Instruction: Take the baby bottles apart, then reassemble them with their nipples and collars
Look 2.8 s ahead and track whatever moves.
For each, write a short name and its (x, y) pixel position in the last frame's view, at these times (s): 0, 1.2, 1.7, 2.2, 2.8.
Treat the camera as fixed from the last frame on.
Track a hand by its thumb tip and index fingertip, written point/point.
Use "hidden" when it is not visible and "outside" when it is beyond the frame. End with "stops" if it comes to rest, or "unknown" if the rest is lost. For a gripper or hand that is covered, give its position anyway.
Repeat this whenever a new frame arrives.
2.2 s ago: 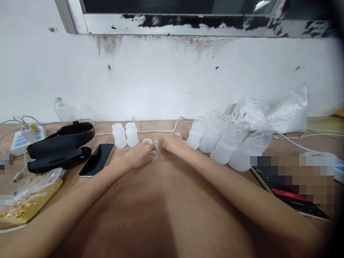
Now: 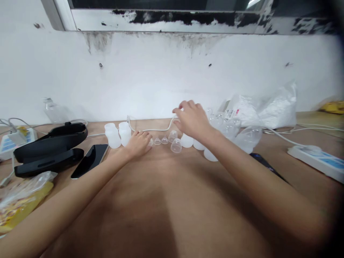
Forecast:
frosted baby bottle body: (187, 139) (137, 198) (133, 184) (131, 179) (134, 181)
translucent screw collar: hidden (152, 189) (150, 173) (148, 168) (149, 171)
clear silicone nipple: hidden (161, 184) (161, 166) (157, 162) (159, 164)
clear dome cap: hidden (207, 174) (183, 131) hidden hidden
left hand: (151, 146)/(151, 139) (138, 206)/(148, 183) (140, 192)/(143, 164) (138, 187)/(139, 162) (139, 189)/(142, 163)
right hand: (174, 122)/(174, 116) (191, 194)/(192, 180) (188, 132)/(182, 129) (181, 134)/(174, 129) (165, 137)/(161, 134)

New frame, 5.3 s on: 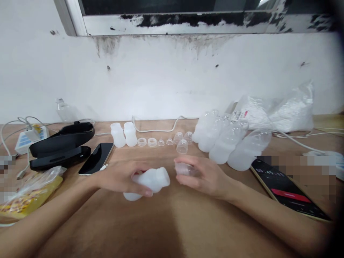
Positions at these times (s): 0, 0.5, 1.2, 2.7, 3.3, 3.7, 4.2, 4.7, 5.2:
frosted baby bottle body: (148, 182) (114, 144) stops
frosted baby bottle body: (220, 150) (220, 150) (220, 150) (220, 150) (170, 164) (141, 188) (143, 176) (144, 177) (154, 175)
translucent screw collar: (182, 169) (169, 173) (157, 170) (153, 148) stops
translucent screw collar: hidden hidden hidden hidden (182, 157) (157, 181) (155, 166) (156, 167) (170, 173)
clear silicone nipple: (189, 170) (170, 171) (161, 168) (162, 148) stops
clear silicone nipple: hidden hidden hidden hidden hidden (166, 178) (162, 160) (163, 161) (170, 164)
clear dome cap: hidden hidden hidden hidden (188, 152) (207, 173) (199, 154) (193, 146) (191, 146)
left hand: (153, 192)/(158, 180) (121, 146)/(111, 138) (161, 176)/(162, 166) (152, 151)/(152, 141) (171, 171)/(173, 154) (146, 199)/(156, 178) (149, 184)/(150, 163) (149, 185)/(150, 165) (154, 183)/(158, 167)
right hand: (177, 174)/(171, 165) (172, 180)/(166, 165) (161, 170)/(159, 171) (218, 132)/(236, 129) (174, 164)/(173, 151) (192, 196)/(184, 164) (197, 159)/(198, 147) (192, 149)/(192, 139) (163, 181)/(164, 182)

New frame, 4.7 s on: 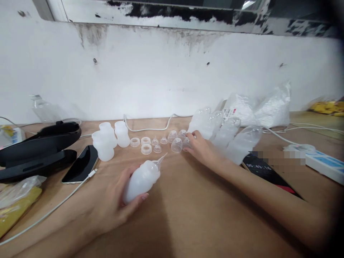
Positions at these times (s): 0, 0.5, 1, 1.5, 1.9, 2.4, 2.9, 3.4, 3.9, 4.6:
frosted baby bottle body: (139, 183) (149, 179) (142, 178) (133, 166) (126, 158) (121, 148) (119, 141) stops
translucent screw collar: (151, 171) (166, 176) (164, 173) (165, 161) (164, 171) (162, 171) (162, 172) (159, 175) (158, 174) (144, 165)
clear silicone nipple: (159, 163) (165, 167) (172, 171) (167, 171) (165, 171) (162, 169) (163, 170) (164, 172) (164, 167) (168, 157)
left hand: (144, 191)/(144, 168) (150, 188)/(153, 170) (148, 188)/(148, 171) unknown
right hand: (187, 148)/(187, 137) (159, 186)/(160, 185) (163, 180)/(153, 164) (173, 166)/(159, 169) (169, 176)/(156, 167) (164, 176)/(158, 167) (165, 170)/(160, 168) (163, 176)/(161, 173) (162, 162)/(164, 163) (169, 159)/(168, 155)

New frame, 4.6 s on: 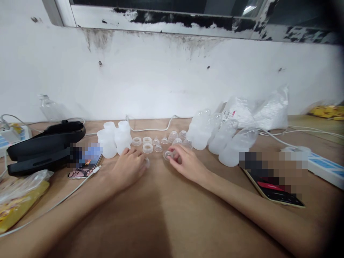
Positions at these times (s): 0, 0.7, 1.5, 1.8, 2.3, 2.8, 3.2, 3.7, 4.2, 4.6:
frosted baby bottle body: (201, 138) (201, 138) (201, 138) (201, 138) (173, 153) (155, 171) (155, 170) (152, 170) (153, 173) (155, 174)
translucent screw collar: (146, 163) (137, 148) stops
translucent screw collar: hidden hidden hidden hidden (189, 140) (162, 165) (162, 165) (160, 167) (160, 170) (161, 171)
clear silicone nipple: (168, 155) (165, 146) stops
clear dome cap: hidden hidden hidden hidden (202, 134) (171, 161) (171, 161) (169, 164) (168, 169) (169, 170)
left hand: (146, 164)/(145, 160) (137, 153)/(141, 148) (138, 153)/(146, 147) (139, 156)/(147, 148) (161, 164)/(157, 139) (159, 177)/(161, 160) (156, 177)/(159, 156) (153, 176)/(159, 157) (154, 178)/(159, 161) (155, 180)/(160, 162)
right hand: (169, 158)/(168, 153) (168, 147)/(165, 142) (168, 144)/(166, 138) (194, 122)/(201, 112) (185, 144)/(191, 133) (162, 174)/(163, 170) (162, 175)/(162, 171) (161, 177)/(158, 170) stops

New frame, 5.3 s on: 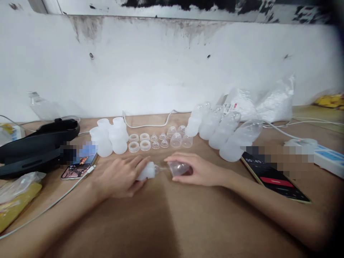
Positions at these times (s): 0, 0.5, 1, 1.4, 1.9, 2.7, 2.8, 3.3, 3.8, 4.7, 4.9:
frosted baby bottle body: (141, 173) (139, 165) (145, 173) (156, 182) (155, 180) (151, 176) (144, 166) (96, 153) stops
translucent screw collar: (151, 170) (148, 162) (155, 171) (165, 180) (163, 178) (166, 172) (174, 166) (161, 170) (161, 171) (156, 173) (147, 164)
clear silicone nipple: (159, 168) (156, 160) (164, 170) hidden hidden hidden (178, 168) (166, 173) (166, 172) (163, 171) (169, 158)
clear dome cap: (180, 168) (184, 150) (179, 148) stops
left hand: (146, 177)/(152, 159) (144, 171)/(147, 151) (149, 176)/(151, 161) (156, 182)/(158, 177) (154, 187)/(154, 175) (153, 184)/(152, 167) (147, 175)/(143, 157) (99, 154)/(89, 144) (100, 156)/(82, 134) (159, 182)/(162, 167) (152, 170)/(151, 158)
right hand: (174, 177)/(165, 160) (180, 157)/(179, 142) (170, 160)/(169, 155) (159, 181)/(165, 188) (160, 192)/(156, 169) (171, 173)/(163, 169) (178, 168)/(168, 167) (163, 180)/(157, 161) (165, 174)/(157, 159) (164, 171)/(163, 174) (169, 160)/(168, 160)

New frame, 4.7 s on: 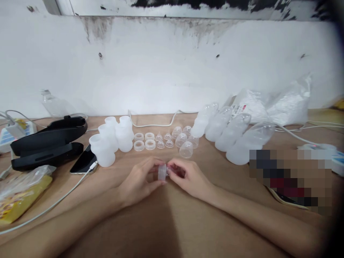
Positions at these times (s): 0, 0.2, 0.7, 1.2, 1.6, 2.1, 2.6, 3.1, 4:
frosted baby bottle body: (240, 151) (240, 151) (240, 151) (240, 151) (240, 151) (207, 164) (162, 174) (158, 170) (125, 172)
translucent screw collar: (162, 173) (153, 163) (152, 157) stops
translucent screw collar: hidden hidden hidden hidden hidden (229, 149) (172, 170) (170, 164) (142, 163)
clear silicone nipple: (169, 171) (176, 158) (164, 153) stops
clear silicone nipple: hidden hidden hidden hidden hidden (242, 142) (180, 168) (178, 163) (151, 159)
clear dome cap: (263, 133) (263, 133) (263, 133) (263, 133) (259, 135) (251, 140) (180, 168) (179, 163) hidden
left hand: (165, 182)/(167, 166) (157, 170)/(156, 157) (151, 161)/(152, 155) (150, 160)/(153, 154) (150, 162)/(154, 154) (161, 167)/(157, 143) (164, 186)/(168, 163) (161, 181)/(166, 156) (138, 177)/(142, 154)
right hand: (169, 171)/(168, 174) (175, 160)/(174, 160) (164, 154)/(160, 148) (163, 155)/(163, 150) (224, 119)/(245, 108) (230, 154)/(222, 148) (171, 190)/(173, 177) (169, 179)/(176, 170) unknown

